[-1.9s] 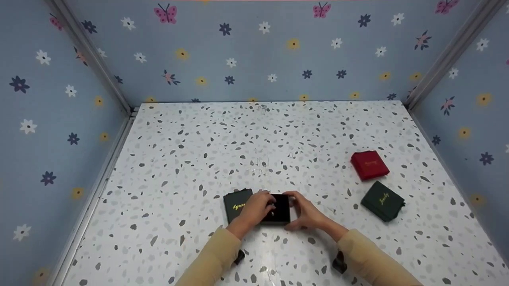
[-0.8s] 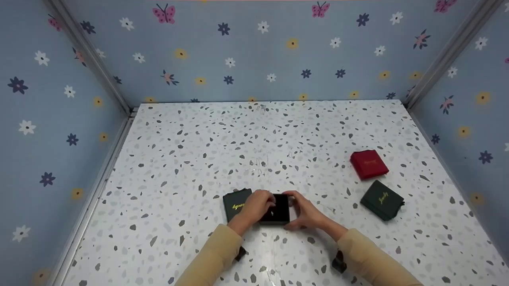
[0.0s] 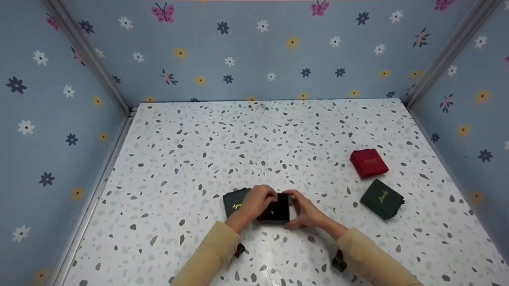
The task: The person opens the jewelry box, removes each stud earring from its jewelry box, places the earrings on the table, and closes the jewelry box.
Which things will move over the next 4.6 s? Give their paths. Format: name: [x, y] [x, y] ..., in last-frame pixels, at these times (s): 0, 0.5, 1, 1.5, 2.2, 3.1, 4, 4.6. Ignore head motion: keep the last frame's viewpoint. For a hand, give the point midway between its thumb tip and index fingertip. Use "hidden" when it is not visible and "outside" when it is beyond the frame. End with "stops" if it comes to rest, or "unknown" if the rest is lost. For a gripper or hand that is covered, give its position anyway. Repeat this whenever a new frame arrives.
small stud earring: [273, 199] [265, 185] [266, 176] hidden hidden hidden hidden hidden
left hand: [271, 194] [268, 184] [268, 174] [270, 164] [269, 162] [269, 162] [271, 159] [274, 160]

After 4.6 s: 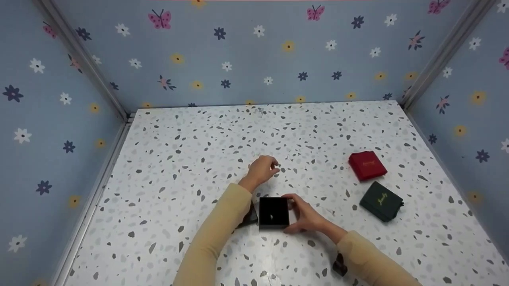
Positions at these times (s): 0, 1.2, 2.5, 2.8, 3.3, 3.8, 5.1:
left hand: [273, 164] [270, 183] [269, 207] [269, 210] [269, 212] [269, 213] [271, 210]

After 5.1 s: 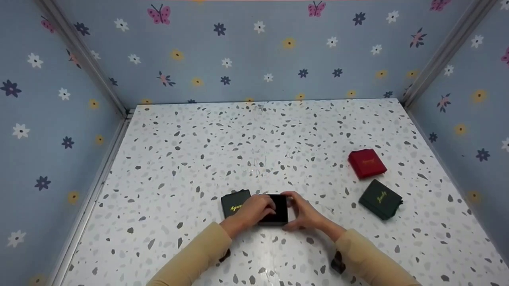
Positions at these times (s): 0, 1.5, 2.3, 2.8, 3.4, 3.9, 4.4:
small stud earring: [272, 211] [266, 181] hidden hidden hidden hidden hidden
left hand: [270, 207] [269, 180] [268, 172] [267, 172] [268, 171] [268, 170] [265, 168]

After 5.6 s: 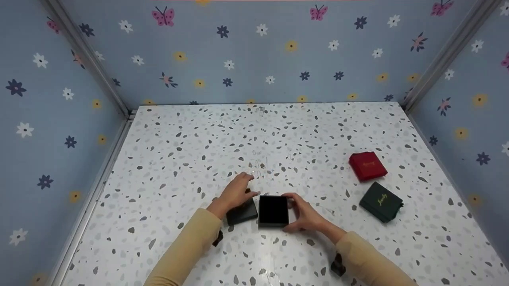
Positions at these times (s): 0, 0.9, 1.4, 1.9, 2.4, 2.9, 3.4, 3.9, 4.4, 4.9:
dark green jewelry box lid with gold lettering: [243, 211] [245, 206] [246, 205] [247, 205] [248, 204] [252, 205] [262, 208] [271, 209] [278, 208] [279, 209]
left hand: [250, 181] [244, 196] [244, 200] [244, 201] [244, 199] [248, 200] [257, 203] [267, 203] [273, 203] [276, 203]

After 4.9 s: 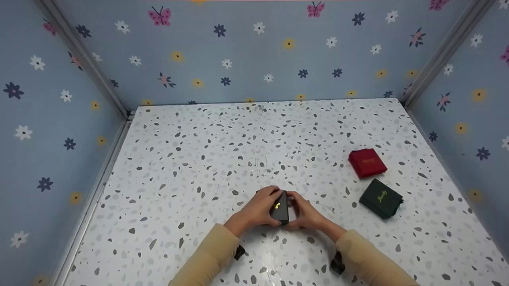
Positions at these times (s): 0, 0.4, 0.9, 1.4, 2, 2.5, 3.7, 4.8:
left hand: [276, 201] [276, 202] [277, 202] [278, 203] [278, 204] [277, 205] [252, 187] [234, 177]

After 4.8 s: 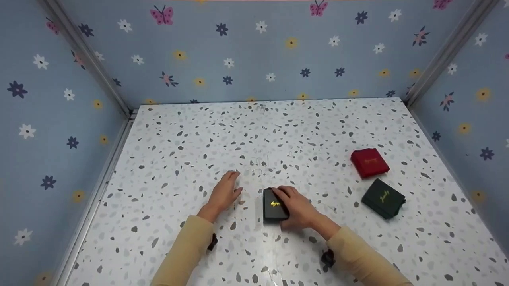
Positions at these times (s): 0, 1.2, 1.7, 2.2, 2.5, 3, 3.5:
dark green jewelry box lid with gold lettering: [275, 204] [309, 177] [319, 168] [324, 164] stops
dark jewelry box base with black lining: [272, 221] [305, 190] [315, 180] [320, 175] [322, 174] [323, 175] [329, 179]
left hand: [235, 176] [228, 163] [231, 157] [232, 148] [232, 144] [231, 141] [233, 138]
right hand: [272, 202] [305, 176] [316, 167] [322, 163] [324, 162] [325, 164] [321, 157]

